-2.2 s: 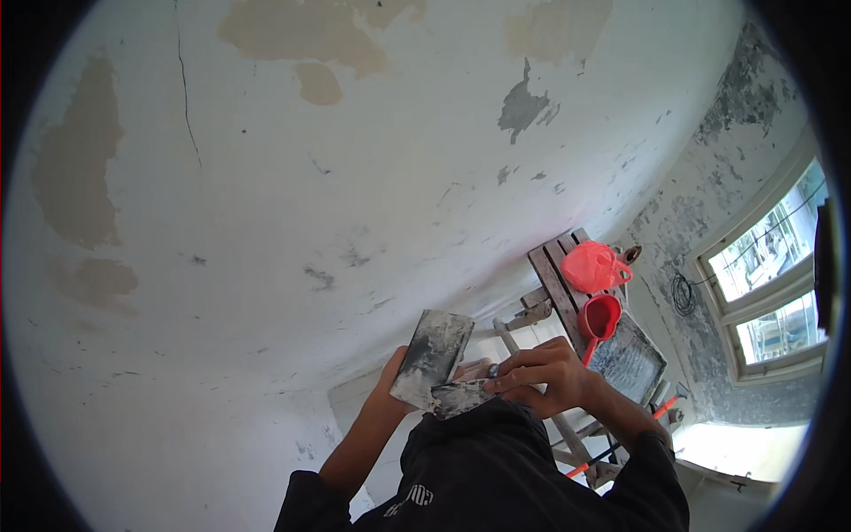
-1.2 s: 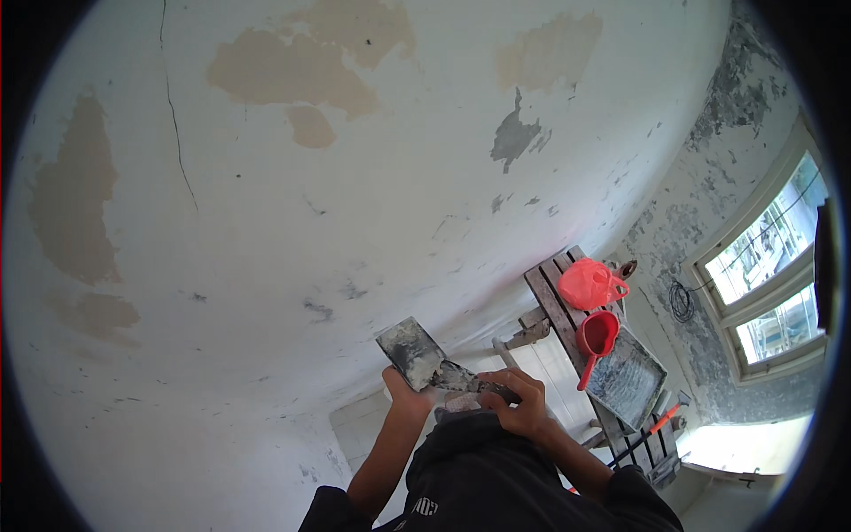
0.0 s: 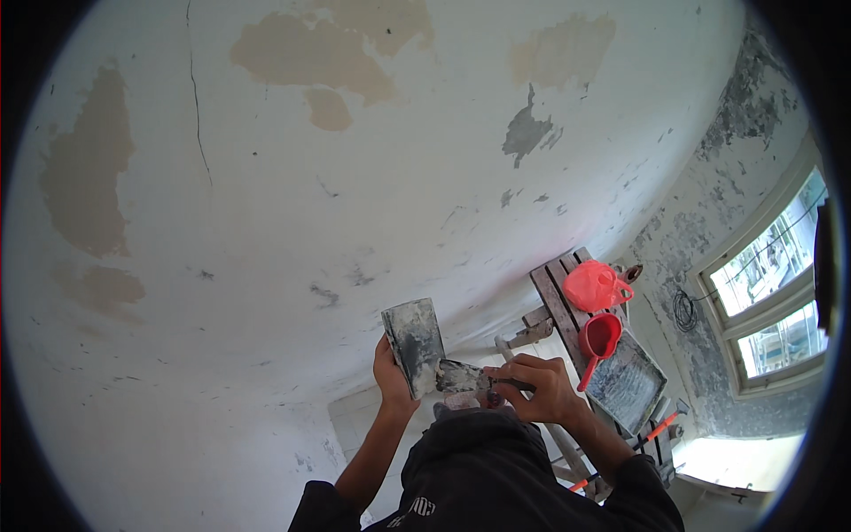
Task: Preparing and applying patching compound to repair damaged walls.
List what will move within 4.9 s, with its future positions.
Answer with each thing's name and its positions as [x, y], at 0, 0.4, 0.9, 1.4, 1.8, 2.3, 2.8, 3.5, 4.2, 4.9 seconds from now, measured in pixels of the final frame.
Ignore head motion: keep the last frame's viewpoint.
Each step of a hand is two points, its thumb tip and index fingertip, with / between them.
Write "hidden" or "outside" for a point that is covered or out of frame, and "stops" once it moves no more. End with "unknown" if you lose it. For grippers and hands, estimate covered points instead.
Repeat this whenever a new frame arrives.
rectangular plastering trowel: [414, 346] [425, 344] [406, 340] [403, 342] [405, 336] [404, 330] [409, 331] [380, 354] [579, 433] [581, 435]
putty knife with dark handle: [479, 379] [474, 387] [491, 362] [466, 389] [474, 366] [482, 342] [503, 330] [614, 436] [613, 425] [606, 442]
left hand: [386, 339]/[407, 323] [401, 335]/[423, 323] [383, 337]/[401, 318] [380, 343]/[398, 325] [380, 338]/[396, 319] [377, 336]/[391, 313] [378, 336]/[389, 315] [362, 335]/[371, 327] [581, 428]/[582, 424] [585, 423]/[584, 423]
right hand: [501, 389]/[492, 371] [493, 394]/[485, 375] [507, 381]/[506, 358] [480, 401]/[481, 384] [483, 386]/[490, 364] [492, 365]/[499, 347] [512, 354]/[516, 334] [614, 438]/[618, 437] [606, 439]/[613, 429] [591, 462]/[604, 446]

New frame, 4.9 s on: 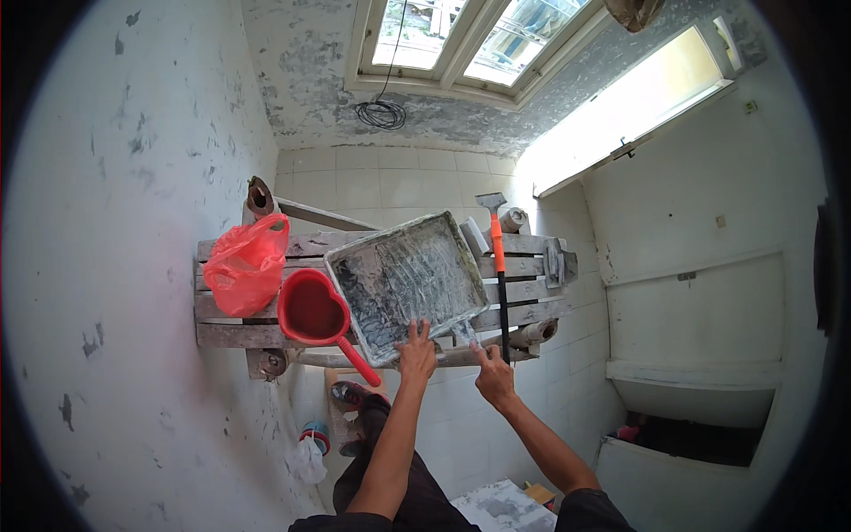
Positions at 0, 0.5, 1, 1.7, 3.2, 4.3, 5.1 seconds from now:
rectangular plastering trowel: [441, 359] [439, 360] [446, 359] [432, 372] [424, 373] stops
putty knife with dark handle: [471, 339] [484, 324] [496, 357] [489, 366] [405, 327] [395, 336] [395, 339]
left hand: [428, 350]/[427, 347] [427, 352]/[427, 349] [432, 352]/[431, 347] [420, 369]/[418, 360] [417, 371]/[414, 362] stops
right hand: [487, 368]/[475, 345] [493, 343]/[489, 331] [508, 372]/[505, 362] [496, 370]/[491, 379] [417, 330]/[413, 325] [412, 338]/[409, 332] [410, 340]/[408, 334]

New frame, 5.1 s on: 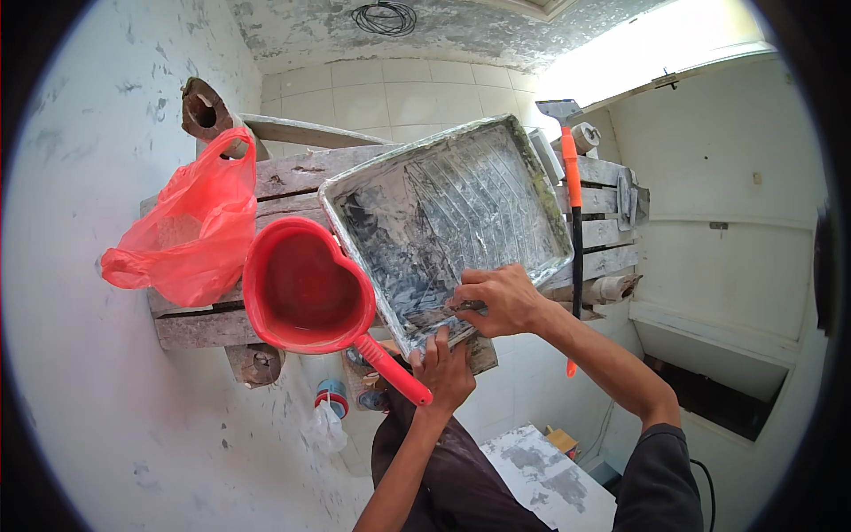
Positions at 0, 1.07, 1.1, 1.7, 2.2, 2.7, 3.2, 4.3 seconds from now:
putty knife with dark handle: [443, 311] [440, 307] [441, 306] [435, 302] [427, 304] [421, 288] [430, 276] [429, 290]
right hand: [466, 312]/[462, 303] [447, 315]/[443, 305] [446, 315]/[442, 305] [448, 315]/[442, 303] [451, 310]/[443, 299] [451, 290]/[443, 281] [452, 280]/[443, 272] [447, 294]/[444, 283]

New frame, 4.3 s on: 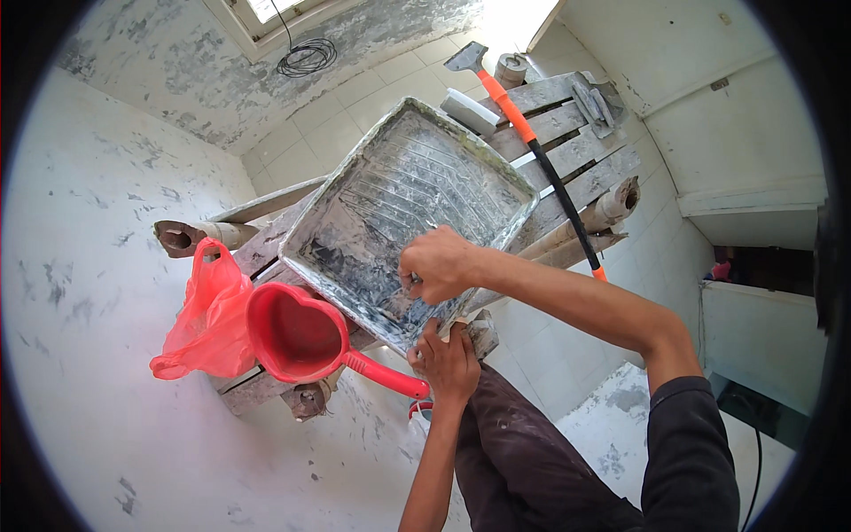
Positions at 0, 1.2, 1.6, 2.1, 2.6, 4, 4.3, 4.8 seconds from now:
rectangular plastering trowel: [479, 336] [490, 354] [490, 355] [491, 353] [494, 318] [495, 356] [493, 348] [490, 343]
putty knife with dark handle: [408, 291] [430, 303] [431, 304] [475, 241] [540, 238] [392, 266] [410, 235] [380, 234]
left hand: [462, 337]/[460, 328] [476, 355]/[475, 344] [479, 356]/[474, 345] [476, 354]/[474, 347] [482, 318]/[475, 312] [478, 350]/[471, 334] [480, 350]/[473, 340] [474, 340]/[467, 329]
right hand: [426, 288]/[420, 279] [441, 308]/[438, 299] [440, 309]/[437, 300] [500, 259]/[492, 244] [574, 266]/[544, 246] [413, 286]/[403, 262] [439, 259]/[419, 229] [407, 267]/[392, 230]

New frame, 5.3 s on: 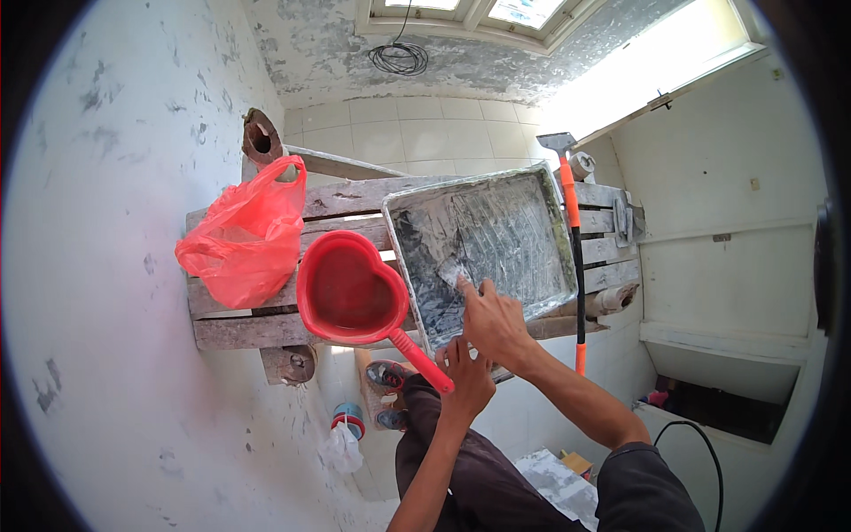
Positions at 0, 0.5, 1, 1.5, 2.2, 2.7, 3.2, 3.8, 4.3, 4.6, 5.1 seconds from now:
rectangular plastering trowel: [497, 372] [512, 386] [469, 400] [484, 386] [480, 390] [477, 393] [477, 393] [478, 392] [482, 391] stops
putty knife with dark handle: [459, 279] [473, 263] [541, 321] [481, 339] [482, 347] [500, 345] [484, 356] [486, 347] [485, 335] [483, 331] [503, 320]
left hand: [487, 363]/[484, 347] [501, 382]/[500, 368] [455, 400]/[456, 390] [473, 387]/[473, 372] [472, 392]/[471, 378] [470, 392]/[467, 380] [466, 395]/[468, 384] [469, 392]/[468, 378] [472, 393]/[473, 381] stops
right hand: [471, 309]/[465, 278] [492, 277]/[483, 257] [565, 317]/[546, 315] [508, 332]/[493, 333] [510, 349]/[492, 346] [526, 348]/[508, 346] [517, 356]/[493, 354] [516, 347]/[499, 344] [512, 322]/[495, 325] [507, 322]/[493, 323] [520, 308]/[508, 314]

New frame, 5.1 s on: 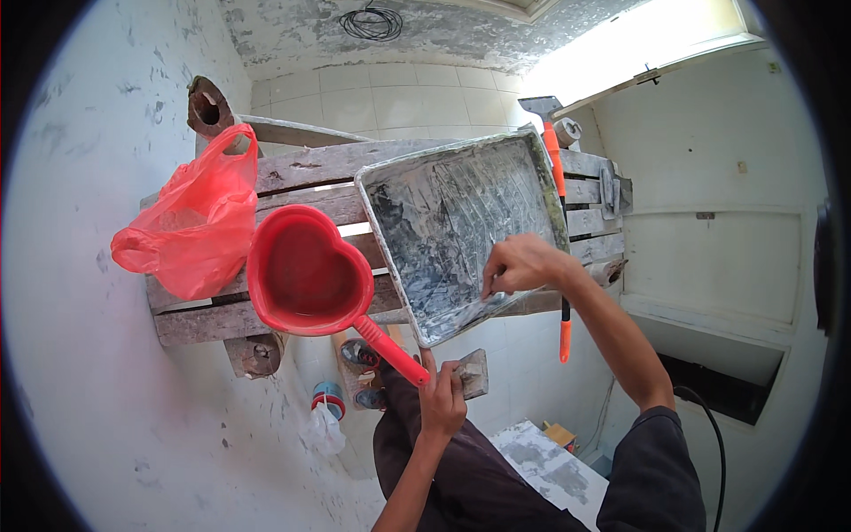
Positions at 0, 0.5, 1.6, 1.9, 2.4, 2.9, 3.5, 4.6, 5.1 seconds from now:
rectangular plastering trowel: [468, 376] [473, 372] [460, 377] [485, 397] [545, 340] [522, 367] [364, 480] [397, 420] [424, 377]
putty knife with dark handle: [484, 301] [482, 298] [484, 289] [575, 285] [565, 308] [592, 319] [378, 308] [615, 418] [624, 416]
plaster-stained paint tray: [464, 230] [470, 229] [481, 237] [478, 233] [478, 233] [478, 233] [478, 233] [478, 233] [493, 229]
red heart-shaped water dipper: [311, 273] [311, 273] [311, 273] [311, 273] [311, 273] [311, 273] [309, 275] [605, 368] [622, 355]
left hand: [455, 378]/[455, 364] [461, 375]/[461, 361] [446, 374]/[447, 368] [471, 391]/[475, 388] [543, 327]/[540, 324] [518, 356]/[516, 353] [347, 474]/[351, 462] [389, 369]/[408, 366] [409, 323]/[423, 319]
right hand: [502, 287]/[489, 294] [503, 285]/[489, 288] [510, 287]/[495, 284] [587, 295]/[578, 297] [574, 312]/[569, 322] [597, 324]/[584, 327] [364, 351]/[364, 336] [577, 440]/[580, 415] [592, 432]/[592, 409]

